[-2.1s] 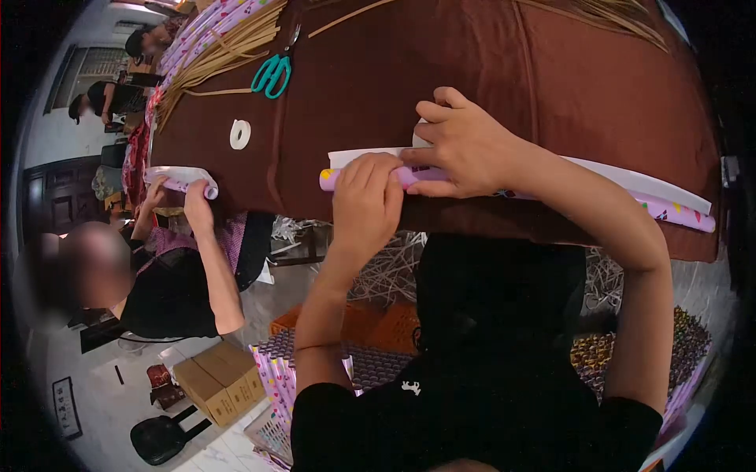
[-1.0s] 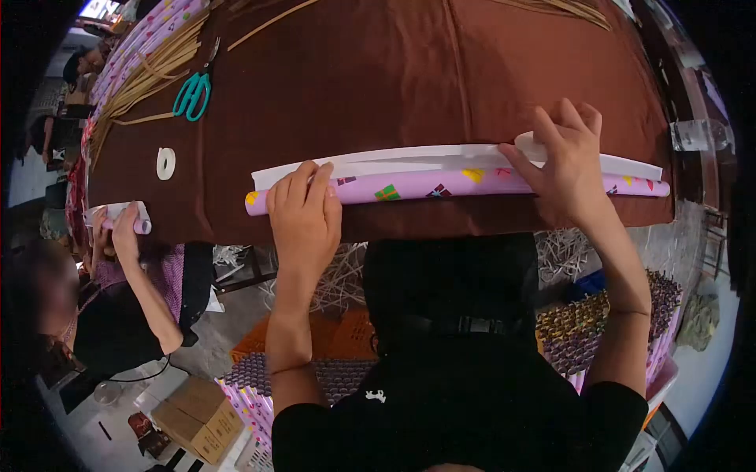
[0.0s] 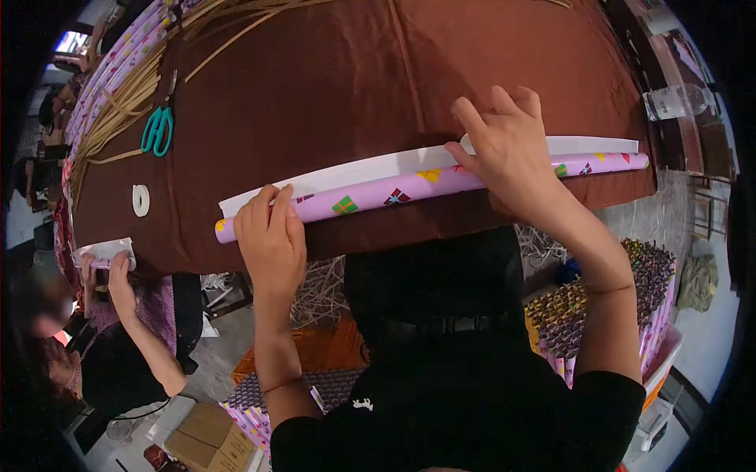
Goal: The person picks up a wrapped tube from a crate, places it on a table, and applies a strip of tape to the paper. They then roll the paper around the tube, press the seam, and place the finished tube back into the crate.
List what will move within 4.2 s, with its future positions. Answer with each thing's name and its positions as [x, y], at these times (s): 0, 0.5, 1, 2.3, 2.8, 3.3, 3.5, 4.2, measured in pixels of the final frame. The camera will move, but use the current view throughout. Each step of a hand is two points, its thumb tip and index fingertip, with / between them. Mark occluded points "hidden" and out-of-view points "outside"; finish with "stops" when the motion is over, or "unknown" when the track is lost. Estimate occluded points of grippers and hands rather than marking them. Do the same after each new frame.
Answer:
purple patterned paper-wrapped tube: [428, 183] [427, 183] [468, 179] [473, 173] [455, 187] [468, 174] [482, 173] [491, 174]
white double-sided tape roll: [469, 144] [466, 144] [473, 138] [594, 138] [579, 144] [578, 138] [576, 138] [645, 144]
right hand: [453, 143]/[461, 113] [456, 142]/[458, 111] [461, 143]/[478, 112] [578, 134]/[601, 117] [560, 141]/[588, 121] [563, 136]/[585, 112] [560, 136]/[584, 112] [632, 144]/[645, 134]

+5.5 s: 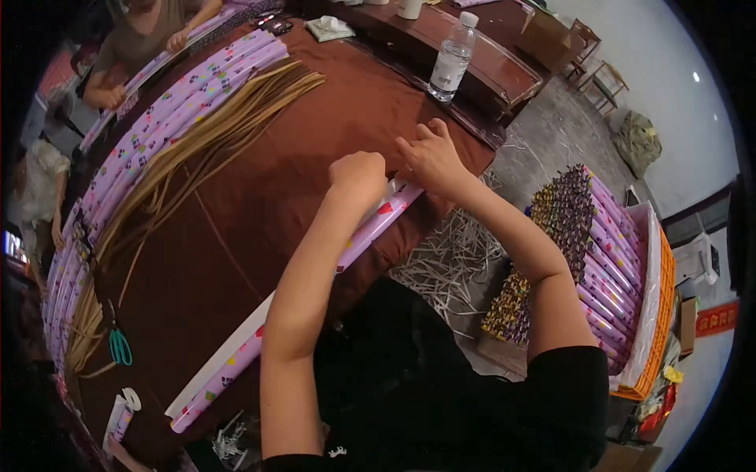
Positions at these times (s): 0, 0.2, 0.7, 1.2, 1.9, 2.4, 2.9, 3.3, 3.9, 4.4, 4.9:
purple patterned paper-wrapped tube: [343, 260] [346, 257] [351, 255] [352, 254] [358, 250] [358, 250] [356, 254] [357, 253] [357, 251] [357, 251] [361, 244]
left hand: [381, 183]/[367, 179] [392, 181]/[384, 174] [396, 177]/[396, 166] [406, 174]/[403, 168] stops
right hand: [404, 175]/[404, 147] [404, 164]/[406, 147] [426, 166]/[428, 143] [423, 162]/[427, 141] [424, 169]/[421, 163] [422, 175]/[419, 168] [422, 175]/[421, 167] [419, 168]/[418, 161] [408, 165]/[404, 154] [410, 146]/[410, 121] [403, 118]/[406, 100]

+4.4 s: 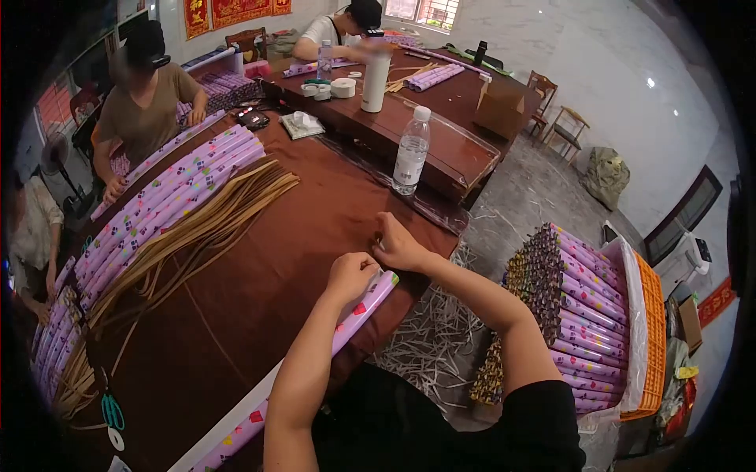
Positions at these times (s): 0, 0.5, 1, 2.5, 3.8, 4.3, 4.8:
purple patterned paper-wrapped tube: [335, 342] [338, 335] [334, 344] [328, 353] [246, 434] [260, 420] [255, 423]
left hand: [376, 268]/[373, 268] [376, 268]/[373, 268] [367, 241]/[369, 240] [273, 422]/[252, 414] [225, 451]/[212, 448] [191, 454]/[168, 446] [193, 458]/[162, 451]
right hand: [377, 244]/[374, 221] [368, 218]/[370, 201] [356, 349]/[347, 331] [373, 300]/[366, 280] [193, 450]/[180, 444] [187, 454]/[184, 452] [196, 455]/[192, 447]

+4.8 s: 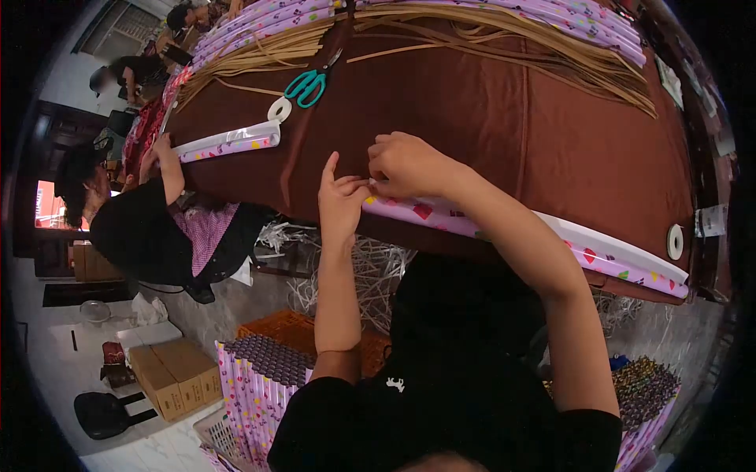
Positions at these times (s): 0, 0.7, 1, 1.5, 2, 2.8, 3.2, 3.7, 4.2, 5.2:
purple patterned paper-wrapped tube: [472, 224] [478, 227] [479, 227] [480, 228] [481, 228] [554, 249] [590, 255] [586, 257] [565, 250] [562, 235]
white tape backing strip: hidden [397, 180] [397, 180] [395, 178] [402, 180] [519, 137] hidden hidden hidden hidden
left hand: [369, 188]/[336, 154] [362, 179]/[337, 152] [365, 178]/[348, 154] [368, 178]/[356, 158] [367, 171]/[364, 154] [503, 243]/[516, 222] [510, 245]/[518, 221] [495, 242]/[504, 218] [490, 244]/[498, 218] [516, 239]/[520, 210]
right hand: [381, 189]/[385, 180] [379, 163]/[385, 167] [379, 163]/[385, 167] [379, 162]/[385, 167] [376, 161]/[383, 164] [481, 29]/[483, 37] unknown

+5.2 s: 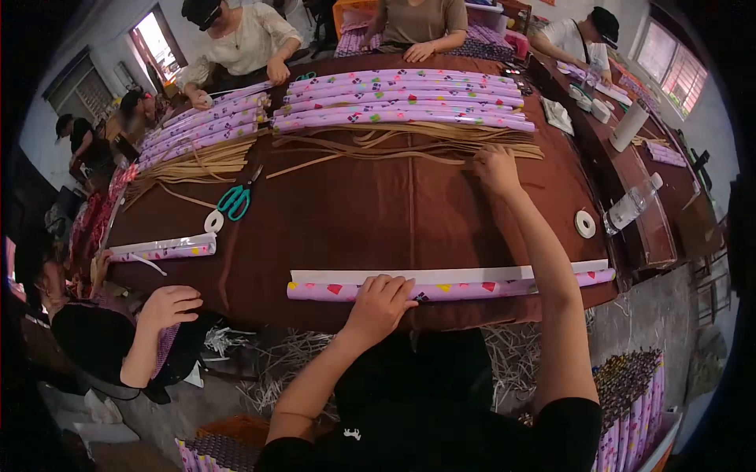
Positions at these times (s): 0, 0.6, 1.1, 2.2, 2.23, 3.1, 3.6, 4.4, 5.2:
purple patterned paper-wrapped tube: [455, 289] [459, 289] [456, 290] [440, 297] [444, 295] [433, 287] stops
long tan paper strip: hidden [495, 221] hidden [357, 312] [365, 307] [403, 273] [402, 283] [400, 275] [405, 279]
left hand: [414, 304]/[411, 280] [411, 303]/[411, 282] [414, 303]/[411, 284] [400, 308]/[396, 291] [404, 306]/[400, 289] [357, 288]/[346, 272] [283, 287]/[282, 276] [281, 275]/[280, 272] [289, 275]/[288, 276]
right hand: [478, 161]/[478, 157] [487, 158]/[467, 142] unknown

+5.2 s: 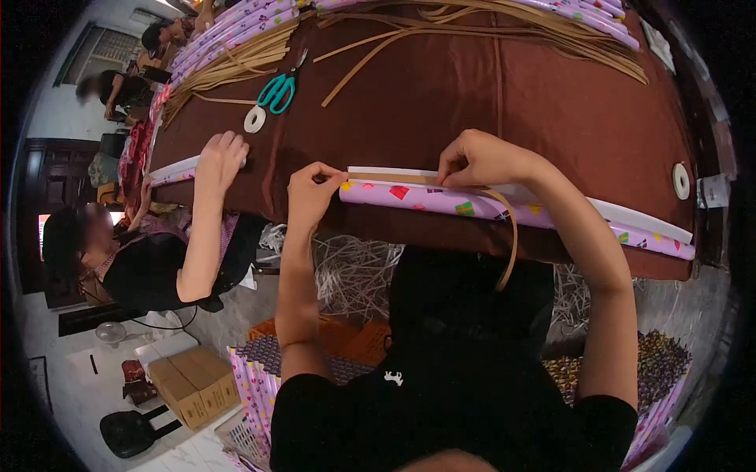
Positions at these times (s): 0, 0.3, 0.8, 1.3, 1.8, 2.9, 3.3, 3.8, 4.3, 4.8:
purple patterned paper-wrapped tube: [522, 214] [522, 214] [522, 214] [522, 214] [524, 211] [527, 214] [523, 213] [521, 213] [521, 216] [548, 223]
long tan paper strip: [487, 190] [488, 192] [491, 193] [491, 193] [492, 196] [492, 188] [493, 188] [504, 189] [511, 197] [551, 209]
left hand: [342, 174]/[341, 174] [344, 174]/[340, 174] [344, 175]/[340, 175] [344, 165]/[340, 156] [435, 198]/[430, 182] [435, 199]/[431, 182] [446, 203]/[436, 185] [498, 225]/[502, 192] [481, 227]/[492, 198] [452, 226]/[469, 200]
right hand: [449, 186]/[444, 183] [449, 186]/[444, 182] [450, 184]/[444, 180] [450, 184]/[444, 180] [449, 187]/[448, 179] [509, 188]/[522, 171] [510, 189]/[522, 170] [511, 188]/[523, 167] [614, 235]/[616, 221] [690, 257]/[690, 259]

